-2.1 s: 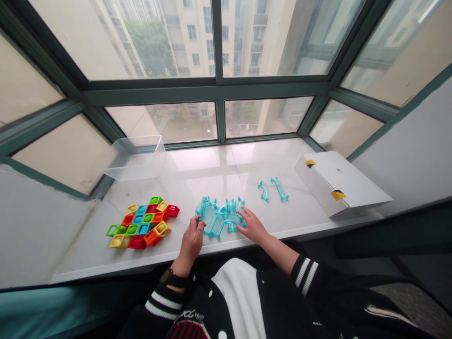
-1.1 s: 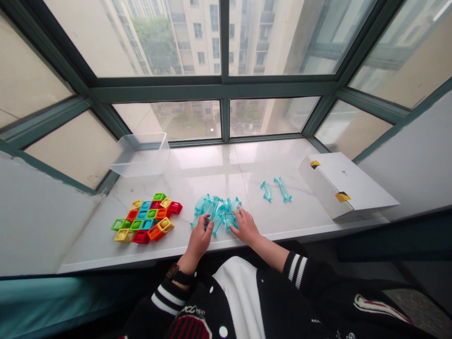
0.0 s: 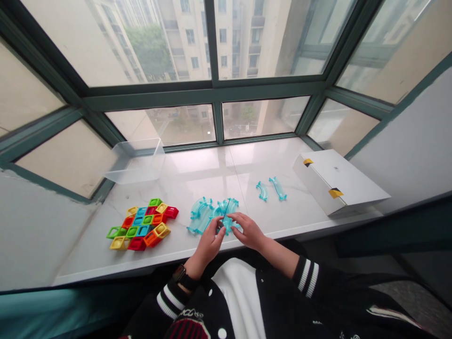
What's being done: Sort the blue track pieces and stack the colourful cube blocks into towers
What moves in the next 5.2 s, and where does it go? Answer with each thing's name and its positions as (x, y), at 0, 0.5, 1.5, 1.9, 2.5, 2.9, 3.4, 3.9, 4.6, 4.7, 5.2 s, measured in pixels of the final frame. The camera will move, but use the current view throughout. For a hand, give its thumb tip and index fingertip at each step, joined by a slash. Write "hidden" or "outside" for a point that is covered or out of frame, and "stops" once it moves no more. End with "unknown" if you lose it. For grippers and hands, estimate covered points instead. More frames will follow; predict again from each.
straight blue track piece: (227, 216) (232, 214) (247, 194) (245, 193) stops
left hand: (224, 228)/(224, 219) (230, 228)/(230, 221) (252, 208)/(245, 200) (252, 207)/(241, 199) (253, 206)/(242, 197) (252, 206)/(241, 197) (253, 207)/(242, 197) (252, 208)/(241, 197) (253, 208)/(241, 197) (253, 208)/(241, 197) (249, 208)/(240, 198)
right hand: (233, 228)/(227, 216) (235, 225)/(231, 212) (251, 204)/(247, 198) (251, 205)/(250, 196) (255, 211)/(249, 200) (254, 211)/(249, 198) (254, 211)/(249, 199) (254, 211)/(249, 198) (253, 211)/(248, 199) (253, 210)/(248, 199) (259, 210)/(255, 199)

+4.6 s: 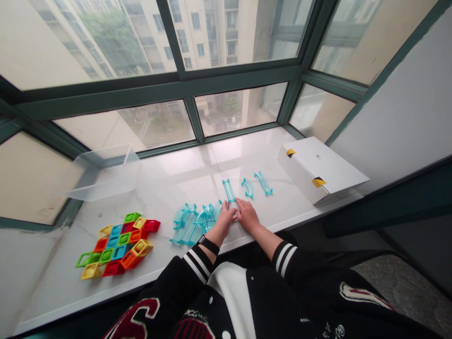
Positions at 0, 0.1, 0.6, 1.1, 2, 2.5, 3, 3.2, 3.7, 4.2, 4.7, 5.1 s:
left hand: (239, 209)/(226, 198) (239, 209)/(226, 198) (234, 210)/(225, 199) (202, 220)/(197, 211) (203, 227)/(200, 219) (205, 229)/(201, 220) stops
right hand: (240, 210)/(234, 198) (240, 210)/(235, 199) (246, 209)/(241, 198) (251, 203)/(251, 194) (247, 200)/(249, 191) (248, 204)/(249, 194) (267, 198)/(269, 191) stops

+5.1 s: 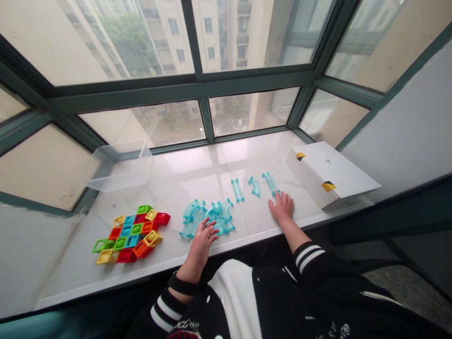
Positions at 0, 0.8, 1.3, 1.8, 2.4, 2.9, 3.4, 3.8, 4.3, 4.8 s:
curved blue track piece: (223, 220) (223, 220) (223, 220) (222, 221) (223, 215) (226, 211) (231, 207) (250, 191) (257, 184) (256, 184)
left hand: (213, 225)/(210, 218) (193, 225)/(191, 219) (202, 229)/(202, 223) (225, 240)/(222, 229) (227, 241)/(223, 227) (227, 238)/(225, 224) (235, 234)/(231, 218) (252, 218)/(249, 202) (260, 203)/(255, 189) (260, 201)/(251, 188)
right hand: (272, 200)/(276, 192) (260, 213)/(258, 208) (231, 228)/(231, 227) (232, 227)/(232, 229) (233, 223)/(234, 226) (232, 222)/(232, 221) (237, 218)/(237, 218) (253, 206)/(254, 205) (261, 192)/(261, 194) (259, 191)/(259, 193)

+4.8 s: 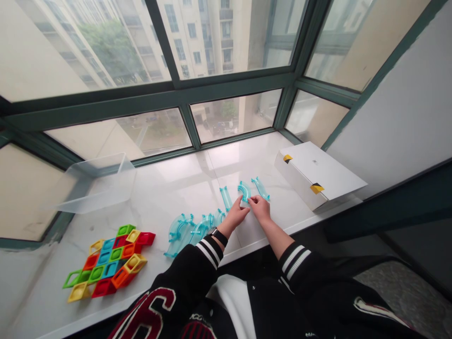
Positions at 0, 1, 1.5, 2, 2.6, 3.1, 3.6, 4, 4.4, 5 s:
curved blue track piece: hidden hidden hidden hidden (217, 225) (216, 225) (230, 231) (238, 231) (234, 231) (238, 231)
left hand: (250, 210)/(241, 196) (249, 209)/(239, 196) (248, 211)/(239, 196) (251, 213)/(241, 197) (181, 243)/(182, 235) (200, 261)/(203, 252) (199, 262)/(203, 253) (202, 259)/(205, 249) (205, 259)/(207, 250) (225, 241)/(223, 228)
right hand: (249, 199)/(250, 200) (252, 206)/(249, 202) (253, 207)/(249, 201) (253, 207)/(250, 201) (250, 218)/(248, 218) (227, 236)/(221, 231) (237, 238)/(242, 237) (253, 226)/(247, 217) (235, 237)/(233, 225) (240, 235)/(235, 228)

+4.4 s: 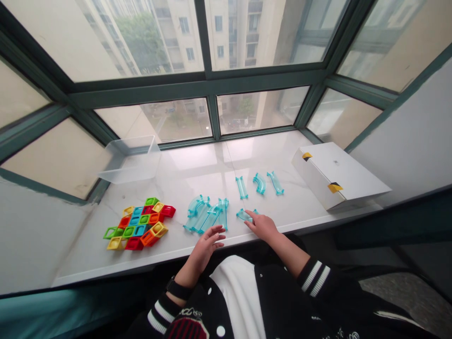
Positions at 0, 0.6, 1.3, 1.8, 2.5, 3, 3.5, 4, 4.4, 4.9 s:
curved blue track piece: (246, 217) (250, 217) (249, 215) (251, 217) (253, 216) (263, 196) (262, 180) stops
left hand: (220, 233)/(222, 227) (240, 221)/(238, 211) (248, 226)/(242, 212) (251, 235)/(251, 221) (250, 232)/(252, 222) (258, 213)/(260, 202) (263, 195)/(261, 184) (261, 194)/(258, 183) stops
right hand: (247, 222)/(246, 211) (251, 221)/(247, 214) (251, 228)/(252, 224) (256, 230)/(254, 223) (260, 229)/(256, 228) (267, 210)/(264, 208) (268, 192)/(265, 190) (266, 190)/(262, 188) (266, 190)/(262, 188) (266, 194)/(265, 186)

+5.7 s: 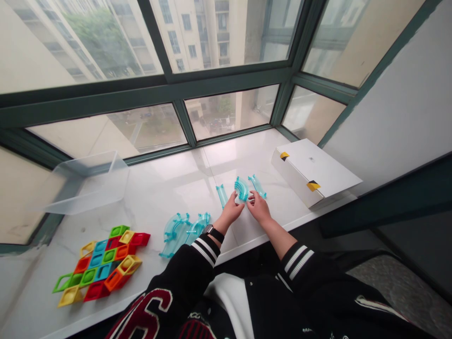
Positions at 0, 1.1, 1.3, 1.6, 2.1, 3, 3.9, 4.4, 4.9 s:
wavy blue track piece: (205, 234) (205, 234) (205, 234) (205, 233) (204, 234) (209, 226) (219, 210) (225, 214) (264, 186)
left hand: (244, 205)/(236, 190) (199, 218)/(200, 208) (181, 242)/(182, 233) (193, 258)/(194, 247) (193, 254)/(195, 243) (197, 249)/(196, 235) (197, 249)/(196, 236) (204, 251)/(208, 241) (220, 254)/(229, 250)
right hand: (249, 203)/(249, 193) (249, 214)/(247, 207) (231, 230)/(225, 225) (209, 252)/(203, 244) (212, 248)/(208, 241) (216, 239)/(218, 232) (231, 221)/(227, 216) (239, 236)/(234, 221) (269, 205)/(269, 196)

